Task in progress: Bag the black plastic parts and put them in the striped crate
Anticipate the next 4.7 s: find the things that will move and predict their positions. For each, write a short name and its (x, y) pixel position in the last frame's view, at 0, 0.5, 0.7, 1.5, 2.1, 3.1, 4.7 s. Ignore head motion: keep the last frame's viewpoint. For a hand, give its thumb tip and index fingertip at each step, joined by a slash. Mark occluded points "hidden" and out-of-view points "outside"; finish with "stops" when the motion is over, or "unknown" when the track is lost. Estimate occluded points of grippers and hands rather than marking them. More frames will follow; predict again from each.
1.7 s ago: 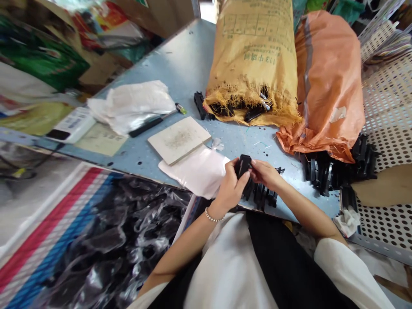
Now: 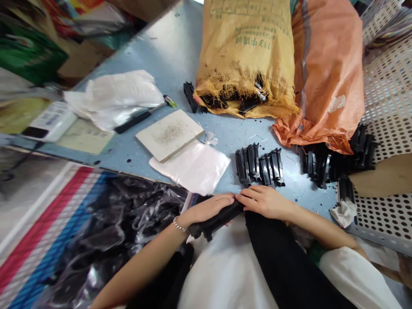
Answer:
bunch of black plastic parts: (218, 219) (236, 176) (239, 170) (224, 185) (219, 183) (218, 188) (142, 251)
clear plastic bag: hidden (203, 168) (207, 168) (203, 174) (204, 169) (205, 174) (144, 249)
left hand: (237, 201)/(240, 211) (207, 170)/(209, 171) (209, 172)/(210, 173) (195, 174)/(204, 162) (195, 181)/(203, 159) (197, 183)/(197, 161) (141, 244)/(144, 246)
right hand: (243, 209)/(235, 200) (248, 184)/(245, 184) (251, 182)/(249, 182) (233, 195)/(234, 194) (231, 192)/(232, 188) (234, 196)/(238, 199) (238, 164)/(230, 167)

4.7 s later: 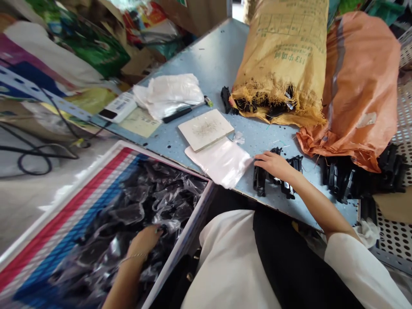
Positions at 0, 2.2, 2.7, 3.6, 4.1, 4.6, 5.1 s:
bunch of black plastic parts: (276, 165) (272, 169) (265, 167) (246, 181) (237, 186) hidden hidden
clear plastic bag: hidden (224, 162) (230, 165) (230, 166) (229, 171) hidden hidden
bunch of black plastic parts: (288, 185) (288, 185) (288, 185) (288, 185) (288, 185) (276, 183) (261, 171)
left hand: (165, 223)/(166, 226) (203, 198)/(204, 200) (235, 166)/(233, 168) (226, 171)/(234, 157) (235, 199)/(243, 187) (228, 176)/(229, 174) (232, 166)/(231, 169)
right hand: (262, 164)/(254, 167) (271, 157)/(264, 157) (272, 180)/(269, 182) (254, 192)/(255, 195) (246, 187)/(242, 186) (281, 171)/(273, 170) (269, 182)/(265, 181)

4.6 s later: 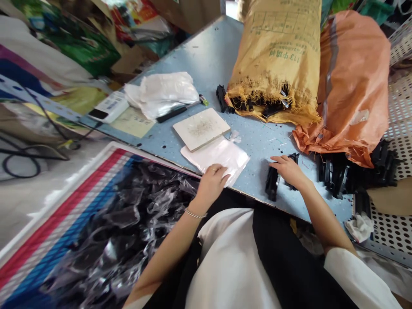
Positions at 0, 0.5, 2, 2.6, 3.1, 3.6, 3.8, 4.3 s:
bunch of black plastic parts: (273, 180) (258, 168) hidden hidden hidden hidden hidden hidden
bunch of black plastic parts: (293, 165) (293, 165) (293, 171) (245, 175) (242, 176) (235, 164) (220, 165) (120, 184)
clear plastic bag: hidden hidden (221, 161) (227, 168) (224, 171) (241, 164) (236, 164) (127, 183)
left hand: (225, 175)/(227, 173) (229, 165)/(228, 168) (210, 176)/(212, 174) (226, 163)/(224, 161) (218, 160)/(223, 159) (244, 190)/(258, 177) (248, 195)/(255, 181) (160, 183)/(162, 177)
right hand: (278, 168)/(270, 168) (266, 179)/(262, 179) (296, 164)/(286, 158) (253, 189)/(256, 193) (249, 188)/(251, 191) (247, 178)/(250, 182) (243, 185)/(242, 182) (254, 183)/(251, 181)

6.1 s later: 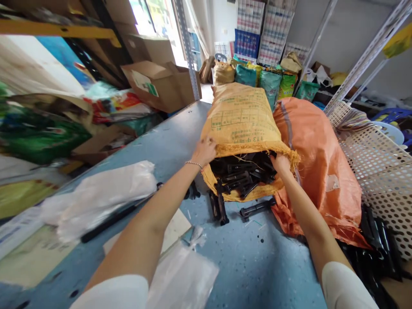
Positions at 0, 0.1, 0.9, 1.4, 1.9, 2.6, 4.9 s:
yellow woven sack: (243, 133) (243, 132) (238, 136) (238, 137) (233, 141) stops
left hand: (212, 149)/(214, 145) (218, 156)/(219, 150) unknown
right hand: (271, 156)/(273, 154) (270, 155)/(272, 154) (271, 162)/(270, 166) (271, 153)/(277, 152) (266, 201)/(267, 196) (261, 294)/(264, 279) (246, 238)/(247, 240)

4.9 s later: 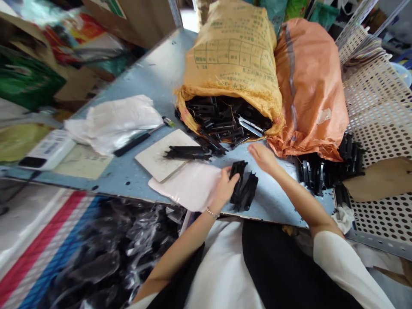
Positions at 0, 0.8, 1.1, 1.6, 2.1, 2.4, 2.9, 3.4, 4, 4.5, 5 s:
black plastic part: (237, 180) (252, 195) stops
black plastic part: hidden (250, 167) (255, 170) (251, 171) (250, 185) (248, 172) (240, 168) (231, 177) (240, 189) hidden hidden
bunch of black plastic parts: (189, 153) (189, 153) (189, 153) (189, 153) (189, 153) (189, 153) (189, 153) (189, 153) (197, 149) (238, 175) (229, 172)
left hand: (239, 174)/(234, 167) (252, 168)/(250, 154) (258, 173)/(251, 159) (256, 176)/(246, 155) (252, 173)/(257, 170) (251, 177)/(243, 155) (241, 166)/(237, 152) (237, 169)/(236, 161) (201, 153)/(202, 144) (245, 173)/(244, 171) (234, 160)/(238, 165)
right hand: (247, 148)/(248, 153) (265, 161)/(261, 161) (259, 161)/(259, 163) (264, 159)/(257, 173) (261, 180)/(266, 176) (260, 158)/(255, 171) (250, 166)/(250, 176) (254, 163)/(253, 170) (240, 145)/(235, 140) (244, 166)/(244, 156) (239, 173)/(241, 170)

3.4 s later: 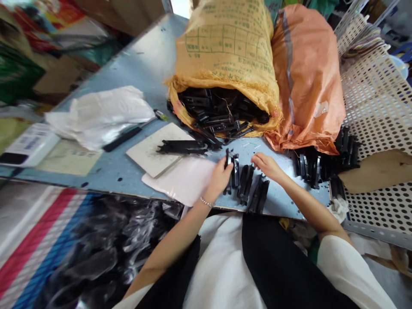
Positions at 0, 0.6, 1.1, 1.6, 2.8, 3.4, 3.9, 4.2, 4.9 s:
black plastic part: (259, 196) (259, 196) (259, 196) (259, 196) (259, 196) (270, 187) (274, 183) stops
black plastic part: (228, 172) (237, 184) hidden hidden hidden hidden hidden hidden hidden
bunch of black plastic parts: (183, 147) (190, 142) (235, 167) (225, 166) hidden hidden hidden hidden hidden
bunch of black plastic parts: hidden hidden hidden hidden (242, 162) (232, 164) (227, 172) (221, 177) (237, 180)
clear plastic bag: hidden hidden hidden hidden (186, 180) (186, 180) (186, 180) (186, 180) (195, 182)
left hand: (234, 164)/(232, 155) (196, 147)/(197, 138) (242, 166)/(240, 165) (230, 153)/(234, 159) (247, 166)/(236, 146) (232, 164)/(227, 147) (229, 173)/(227, 165) (218, 183)/(221, 172) (202, 180)/(200, 184)
right hand: (251, 157)/(250, 164) (236, 139)/(231, 134) (240, 159)/(241, 149) (235, 166)/(238, 164) (255, 158)/(255, 157) (235, 189)/(241, 188) (275, 180)/(276, 174) (240, 200)/(238, 182) (241, 200)/(235, 193)

